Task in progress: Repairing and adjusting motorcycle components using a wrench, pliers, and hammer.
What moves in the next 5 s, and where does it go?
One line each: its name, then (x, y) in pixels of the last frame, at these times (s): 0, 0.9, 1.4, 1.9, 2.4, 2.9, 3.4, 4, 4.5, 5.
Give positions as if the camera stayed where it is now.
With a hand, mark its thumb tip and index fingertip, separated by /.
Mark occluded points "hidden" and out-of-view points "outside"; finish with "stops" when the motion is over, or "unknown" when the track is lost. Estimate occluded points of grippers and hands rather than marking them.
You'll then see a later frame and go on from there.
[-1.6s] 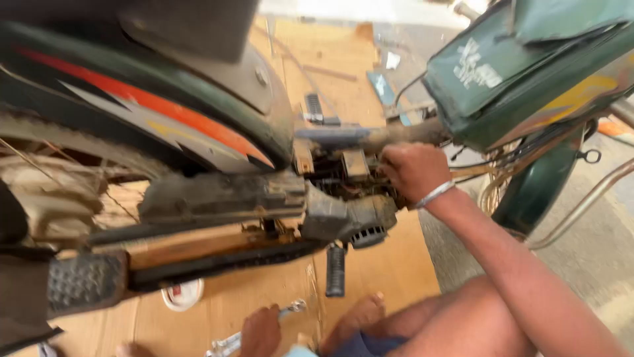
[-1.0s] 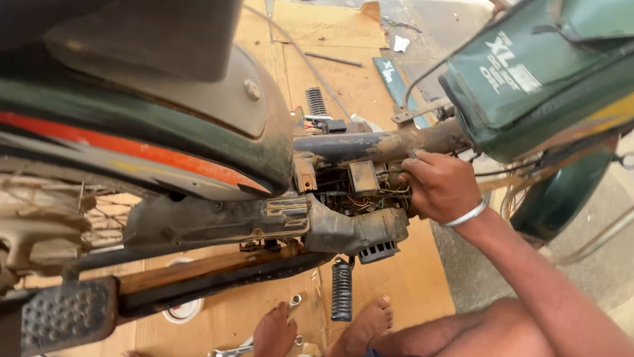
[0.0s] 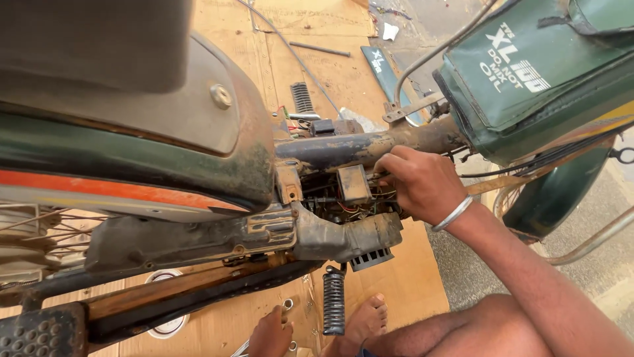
left hand: (293, 326)/(283, 314) (276, 331)/(284, 316) (274, 332)/(278, 310) (275, 324)/(277, 303) (281, 325)/(278, 308) (285, 319)/(282, 307) stops
right hand: (397, 178)/(381, 170) (391, 176)/(377, 163) (386, 176)/(376, 163) (420, 175)/(404, 166) (402, 186)/(393, 177) (410, 205)/(402, 198) (399, 186)/(395, 174) (382, 186)/(371, 176) stops

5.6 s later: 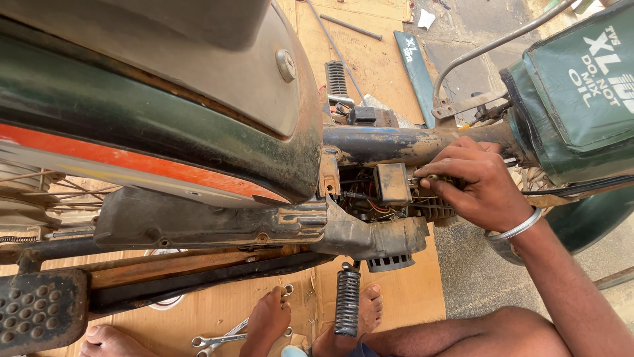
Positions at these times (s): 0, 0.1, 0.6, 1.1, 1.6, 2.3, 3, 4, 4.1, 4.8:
left hand: (288, 305)/(282, 296) (287, 304)/(282, 296) (288, 303)/(283, 296) (293, 326)/(289, 326) (380, 267)/(371, 252) (405, 242)/(379, 173) (421, 270)/(391, 205) (371, 230)/(377, 207) (373, 231)/(378, 210) (370, 233)/(381, 214)
right hand: (427, 188)/(422, 177) (427, 187)/(422, 178) (427, 185)/(423, 177) (428, 183)/(419, 179) (436, 174)/(429, 165) (443, 171)/(431, 162) (447, 183)/(432, 167) (434, 190)/(433, 179) stops

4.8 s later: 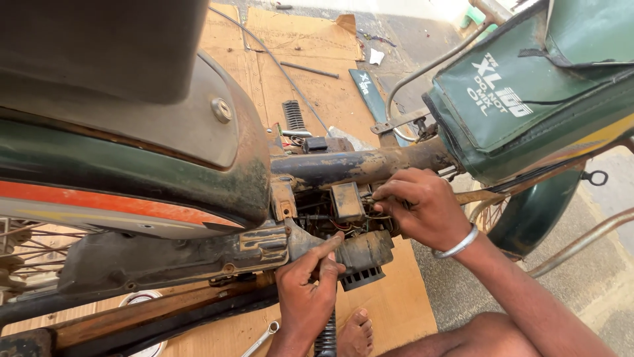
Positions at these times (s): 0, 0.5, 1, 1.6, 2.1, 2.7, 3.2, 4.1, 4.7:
left hand: (330, 254)/(339, 235) (329, 251)/(302, 209) (339, 251)/(327, 209) (344, 259)/(334, 210) (357, 277)/(340, 214) (370, 296)/(333, 215) (365, 285)/(326, 212) (392, 313)/(343, 232) (338, 306)/(339, 279)

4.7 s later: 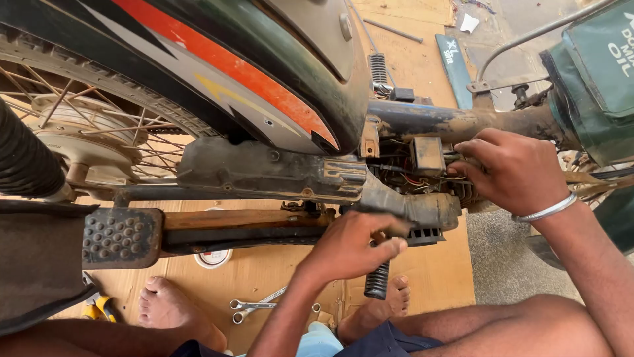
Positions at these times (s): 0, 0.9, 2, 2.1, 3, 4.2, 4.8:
large chrome ring spanner: (271, 297) (276, 293) (285, 261) (284, 257) (276, 245) (271, 247) (252, 246)
left hand: (400, 242)/(402, 221) (308, 277)/(298, 263) (295, 234)/(298, 244) (299, 233)/(300, 242) (300, 233)/(297, 232) (299, 230)/(292, 232) (292, 222)/(286, 236)
right hand: (456, 168)/(463, 149) (468, 154)/(467, 148) (453, 164)/(470, 153) stops

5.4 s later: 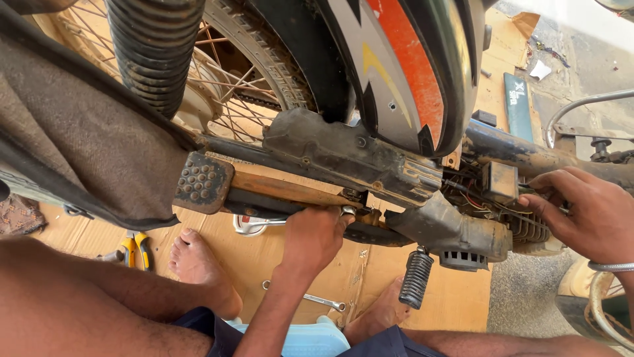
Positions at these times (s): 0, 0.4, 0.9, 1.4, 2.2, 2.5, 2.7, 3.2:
large chrome ring spanner: (294, 220) (331, 229) (330, 235) (319, 229) (317, 231) (309, 233) (337, 251) (347, 235)
left hand: (351, 218)/(335, 224) (352, 213)/(353, 222) (347, 215)/(348, 220) (337, 211)/(337, 212) (347, 216)/(341, 223) (344, 216)/(339, 218) (341, 215)/(350, 228) (341, 207)/(348, 226)

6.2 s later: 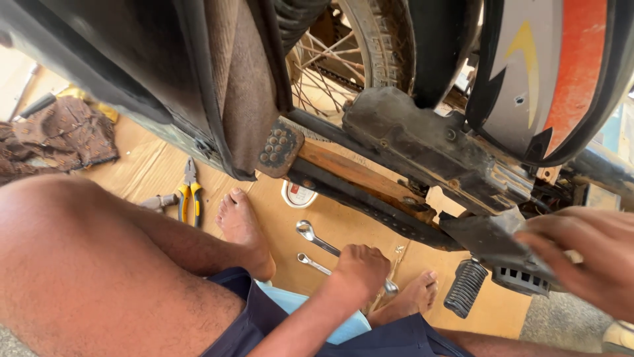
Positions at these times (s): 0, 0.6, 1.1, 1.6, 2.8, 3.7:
large chrome ring spanner: (347, 258) (364, 299) (389, 228) (396, 237) (368, 219) (374, 223)
right hand: (525, 240)/(534, 228) (376, 295)/(362, 271) (406, 246)/(412, 232) (418, 232)/(430, 228) (404, 225)/(425, 229) (401, 223)/(419, 232)

